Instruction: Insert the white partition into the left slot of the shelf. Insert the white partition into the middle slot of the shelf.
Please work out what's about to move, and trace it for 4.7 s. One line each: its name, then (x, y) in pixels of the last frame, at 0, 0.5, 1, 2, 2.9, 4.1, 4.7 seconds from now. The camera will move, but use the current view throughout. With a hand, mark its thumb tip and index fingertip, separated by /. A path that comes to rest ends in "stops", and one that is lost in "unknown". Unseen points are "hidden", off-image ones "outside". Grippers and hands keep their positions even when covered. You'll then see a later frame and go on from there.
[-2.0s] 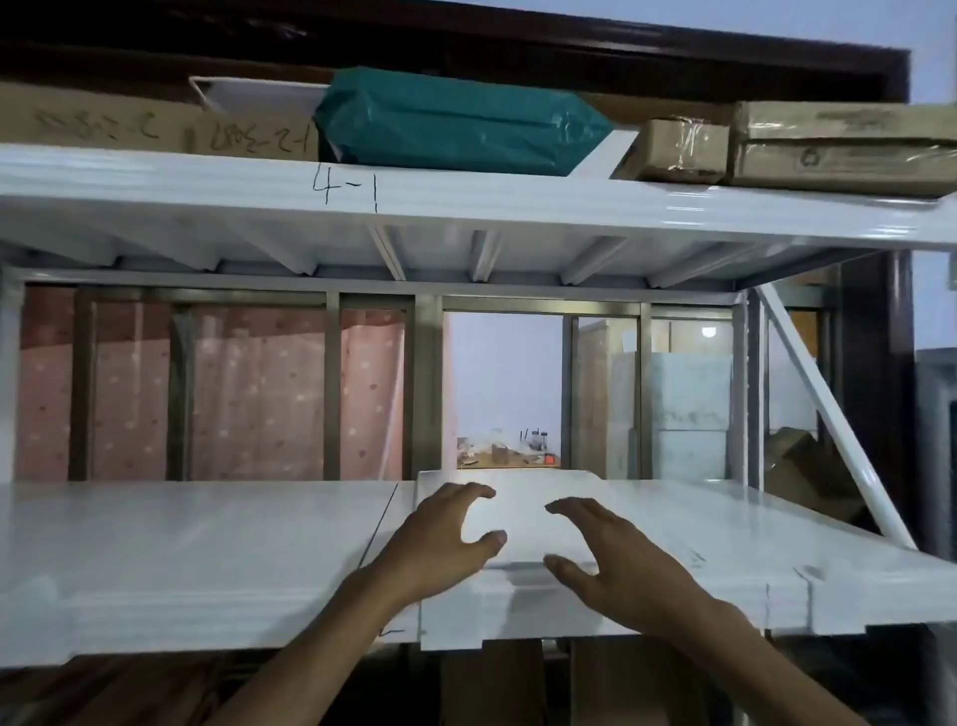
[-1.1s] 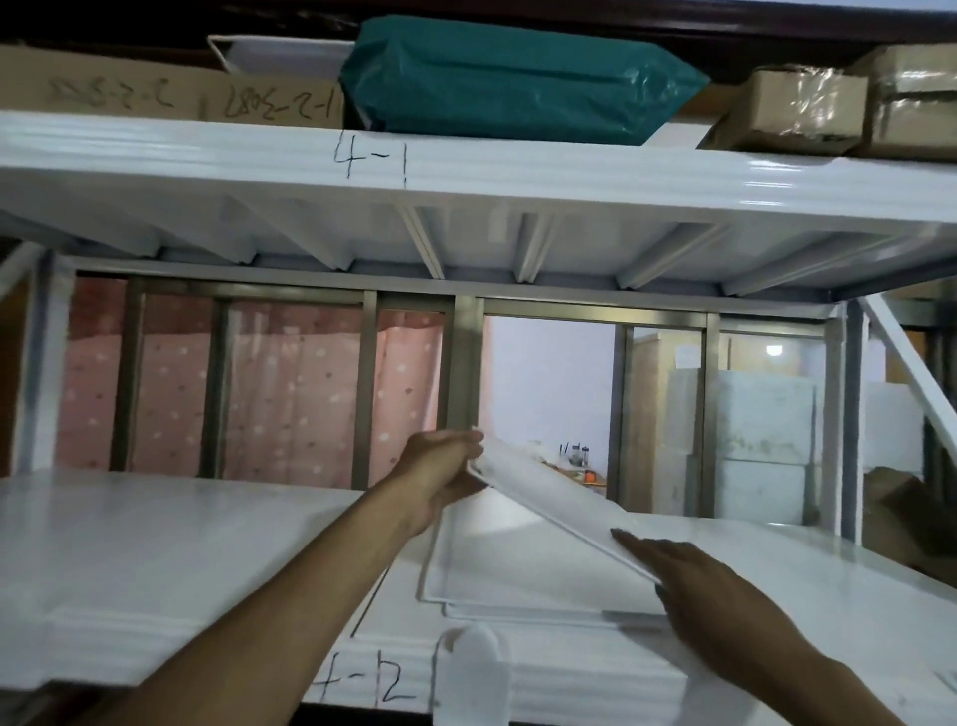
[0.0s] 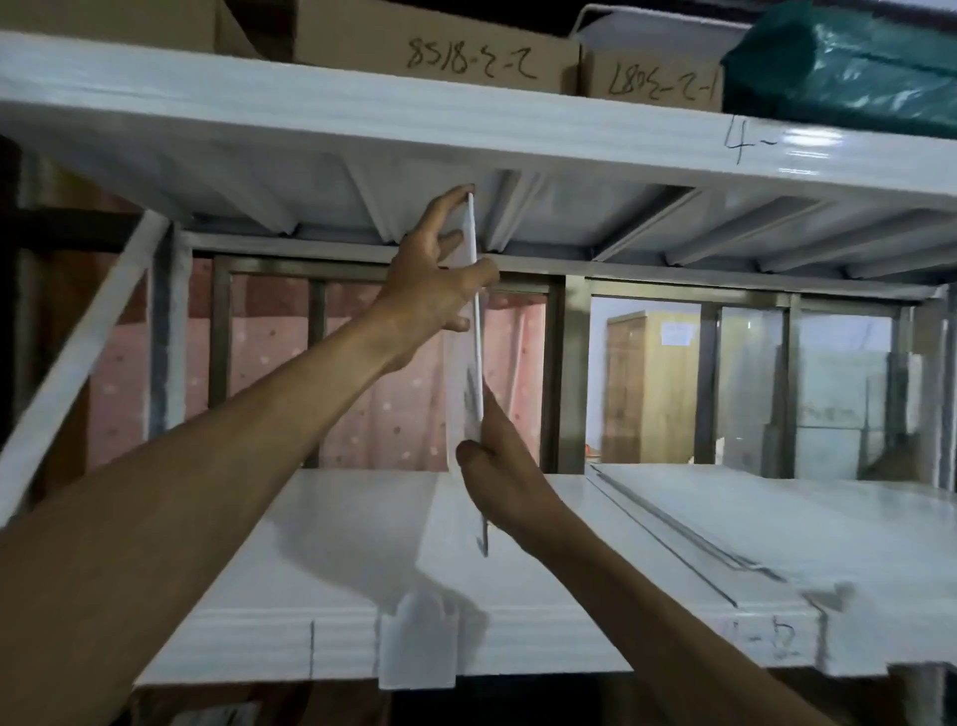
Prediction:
white partition panel: (465, 382) (423, 399) (422, 408) (422, 409) (626, 422) stops
white partition panel: (792, 524) (792, 524) (792, 524) (792, 524) (792, 524) (770, 517) (728, 427)
left hand: (495, 267)/(473, 186) (468, 306)/(459, 210) (467, 310)/(454, 218) (450, 334)/(448, 238) (682, 298)/(655, 229) (825, 562)/(779, 547) (809, 362)/(723, 325)
right hand: (465, 444)/(459, 361) (419, 474)/(428, 375) (410, 483)/(428, 386) (405, 510)/(422, 410) (614, 476)/(594, 439) (918, 563)/(867, 536) (862, 495)/(830, 471)

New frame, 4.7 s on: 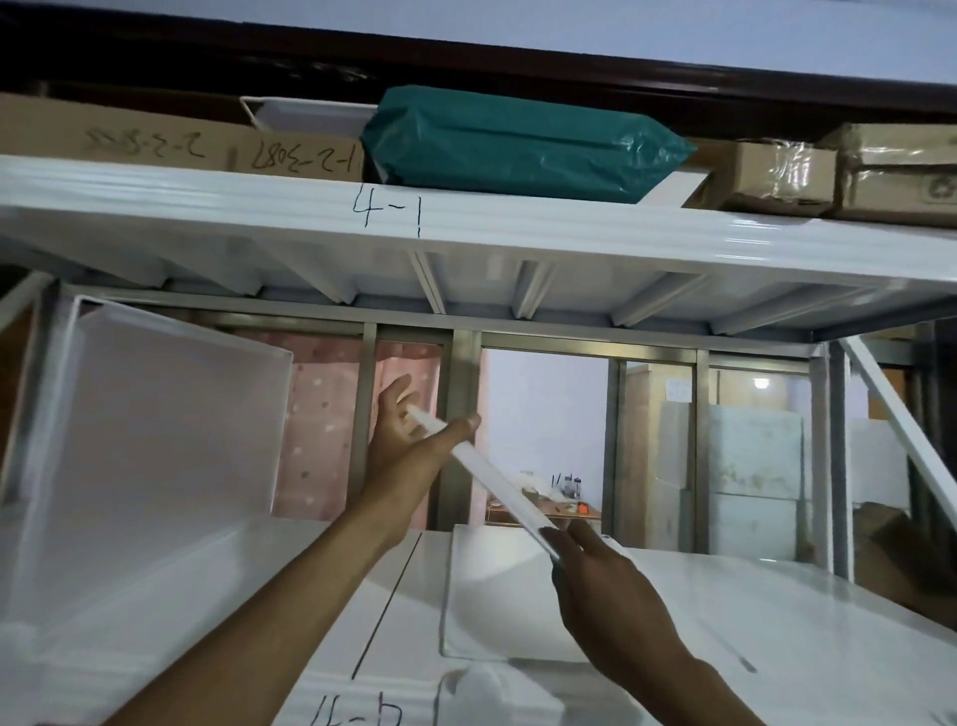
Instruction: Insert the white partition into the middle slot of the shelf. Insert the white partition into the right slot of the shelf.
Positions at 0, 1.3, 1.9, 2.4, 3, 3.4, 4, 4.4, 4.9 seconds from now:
white partition panel: (493, 482) (489, 478) (494, 480) (502, 479) (493, 482) (496, 484) (486, 489) (471, 468) (471, 468)
white partition panel: (538, 599) (538, 599) (538, 599) (538, 599) (538, 599) (538, 599) (603, 600) (699, 605) (724, 609)
left hand: (478, 414)/(421, 374) (523, 379)/(528, 299) (528, 383)/(534, 310) (541, 380)/(547, 312) (519, 397)/(522, 327) (520, 396)/(520, 322) (510, 403)/(501, 302) (610, 449)/(613, 403) (621, 604)/(556, 569)
right hand: (562, 563)/(541, 534) (463, 552)/(480, 463) (460, 553)/(478, 475) (469, 562)/(487, 470) (459, 582)/(479, 491) (458, 595)/(489, 511) (587, 652)/(587, 616) (698, 660)/(682, 622) (779, 671)/(746, 625)

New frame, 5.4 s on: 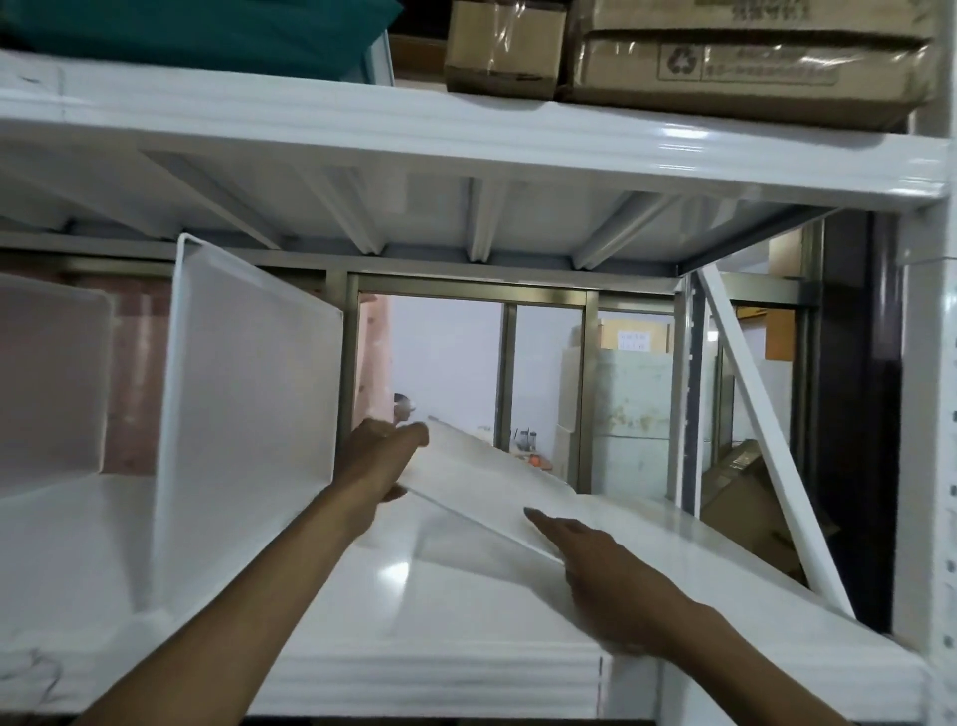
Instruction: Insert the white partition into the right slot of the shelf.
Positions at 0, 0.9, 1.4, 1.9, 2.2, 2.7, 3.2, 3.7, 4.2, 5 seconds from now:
white partition panel: (493, 491) (656, 441) (681, 433) (694, 448) stops
white plastic partition clip: (636, 686) (636, 686) (636, 686) (636, 686) (636, 686) (636, 686) (636, 686) (691, 677) (677, 673) (689, 680)
left hand: (422, 430)/(413, 426) (677, 346)/(660, 251) (703, 348)/(686, 252) (719, 375)/(717, 273) (716, 377)/(711, 270) (760, 406)/(685, 294) (705, 538)/(657, 433) (678, 683)/(656, 558) outside/(614, 616) outside/(710, 603)
right hand: (568, 566)/(528, 505) (651, 512)/(636, 411) (660, 515)/(659, 411) (662, 537)/(682, 429) (665, 541)/(675, 434) (658, 572)/(678, 463) (731, 698)/(680, 554) outside/(674, 609) outside/(692, 625) outside/(679, 627)

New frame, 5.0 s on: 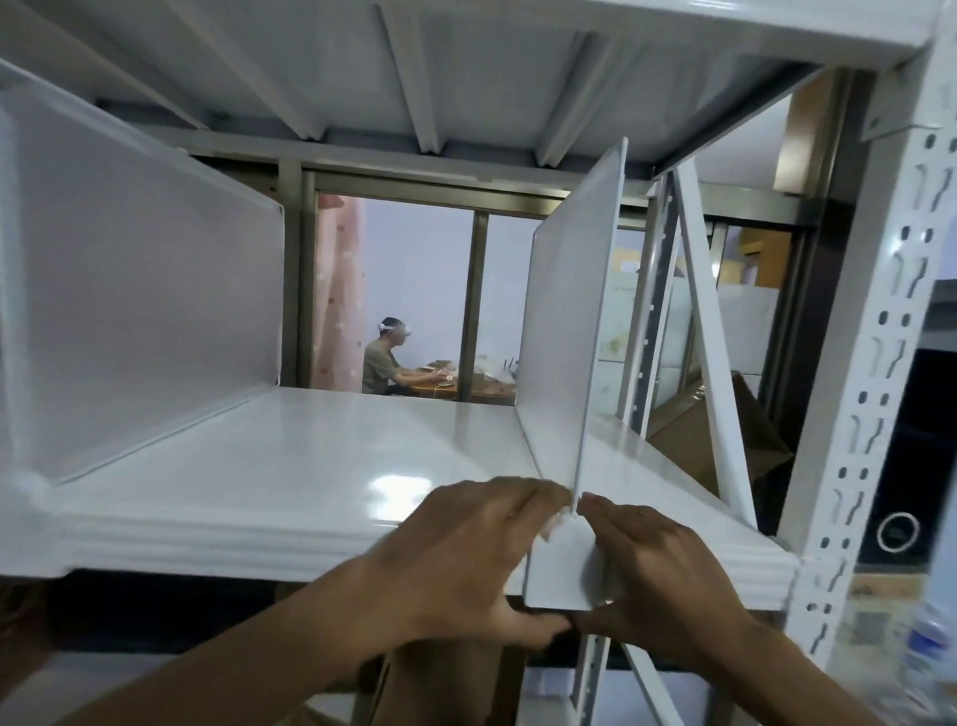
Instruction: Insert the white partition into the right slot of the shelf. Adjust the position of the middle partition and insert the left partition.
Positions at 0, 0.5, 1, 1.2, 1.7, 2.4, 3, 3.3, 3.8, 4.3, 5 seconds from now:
white partition panel: (568, 329) (561, 334) (539, 336) (540, 341) (537, 336) (555, 336) stops
white plastic partition clip: (30, 527) (30, 527) (30, 527) (30, 527) (30, 527) (30, 527) (30, 527) (30, 527) (30, 527) (53, 529) (38, 530)
white plastic partition clip: (564, 564) (564, 565) (531, 563) (525, 562) (514, 560) (508, 561) (508, 561) (508, 561) hidden hidden hidden
left hand: (574, 619)/(583, 493) (640, 224)/(660, 132) (593, 211)/(609, 121) (580, 215)/(599, 130) (567, 212)/(591, 124) (524, 276)/(513, 158) (32, 500)/(20, 447) outside outside (22, 152)/(39, 54) (26, 167)/(32, 39)
right hand: (577, 639)/(570, 519) (579, 647)/(576, 518) (550, 638)/(548, 518) (553, 644)/(540, 514) (530, 652)/(533, 519) (484, 598)/(525, 514) (195, 553)/(233, 435) outside/(68, 465) outside/(78, 491) (35, 605)/(107, 485) (14, 569)/(96, 468)

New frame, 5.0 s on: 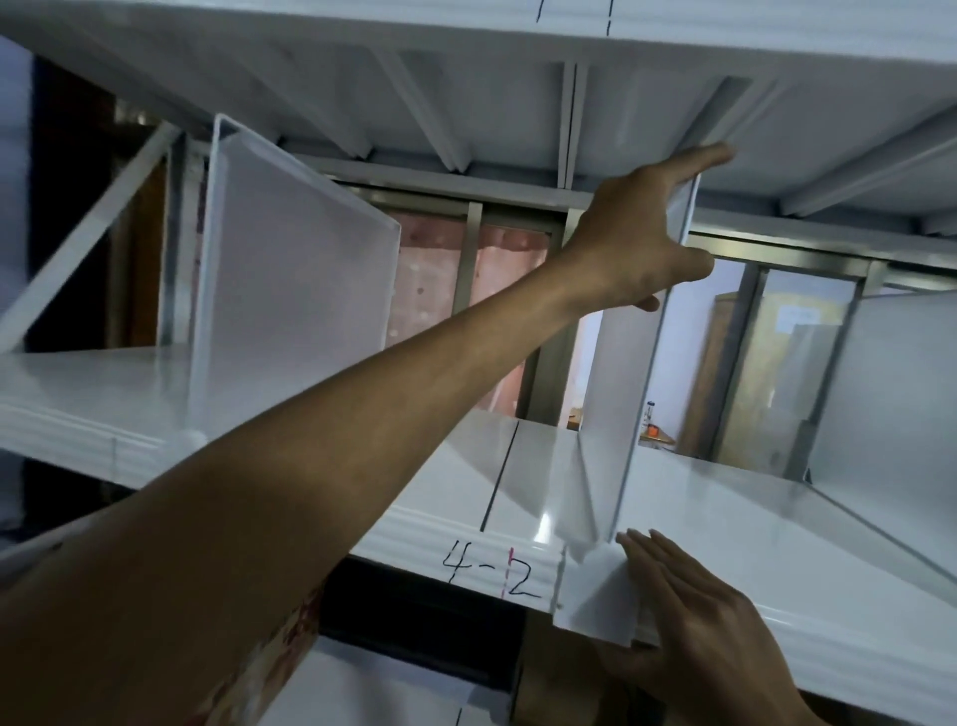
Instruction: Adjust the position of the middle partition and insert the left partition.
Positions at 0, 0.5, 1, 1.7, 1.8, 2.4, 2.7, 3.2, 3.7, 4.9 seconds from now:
white partition panel: (292, 269) (292, 269) (292, 269) (292, 269) (292, 269) (292, 269) (292, 269) (292, 269) (292, 269) (286, 298)
white partition panel: (631, 367) (609, 362) (584, 354) (583, 349) (580, 348) (589, 356) stops
white plastic partition clip: (597, 594) (573, 588) (545, 577) (541, 575) (540, 577) (549, 580) stops
left hand: (691, 266)/(718, 151) (668, 258)/(694, 132) (630, 252)/(646, 125) (632, 260)/(642, 141) (636, 264)/(640, 141) (520, 260)/(498, 157) (364, 223)/(356, 142) (151, 167)/(136, 97) (200, 180)/(209, 117) (236, 209)/(231, 103)
right hand: (590, 632)/(618, 535) (573, 642)/(606, 541) (545, 620)/(575, 530) (537, 635)/(572, 531) (537, 650)/(571, 530) (413, 647)/(444, 537) (292, 677)/(340, 533) (117, 528)/(185, 441) (160, 526)/(228, 439) (186, 501)/(235, 437)

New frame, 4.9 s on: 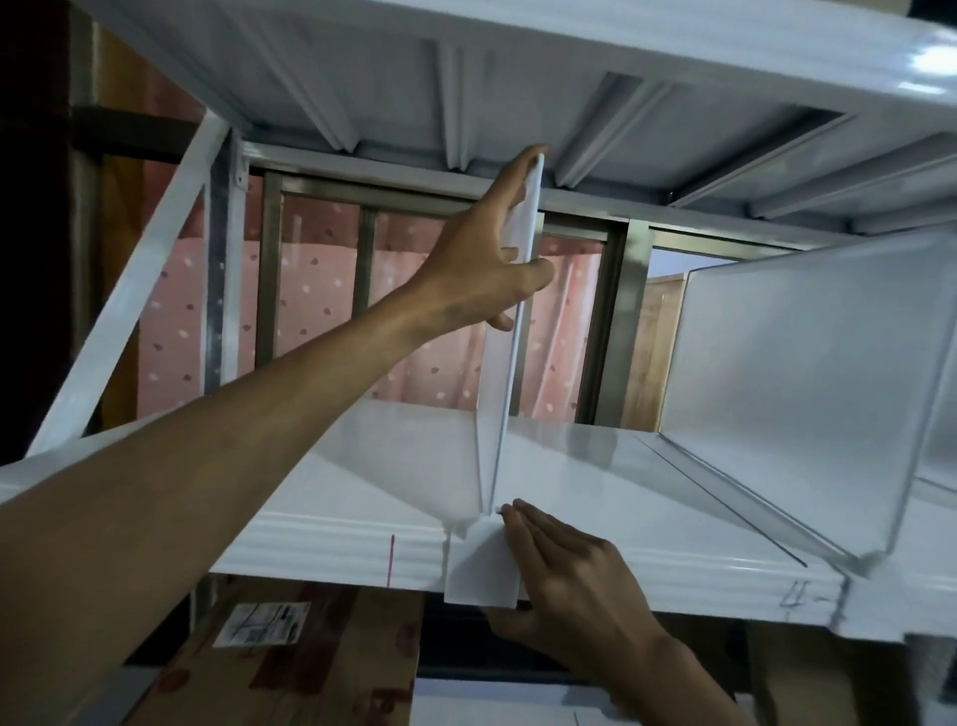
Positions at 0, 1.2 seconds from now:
white partition panel: (505, 344) (457, 341)
white plastic partition clip: (481, 564) (426, 561)
left hand: (540, 262)/(540, 141) (481, 260)/(480, 133)
right hand: (494, 594)/(512, 510) (423, 596)/(462, 511)

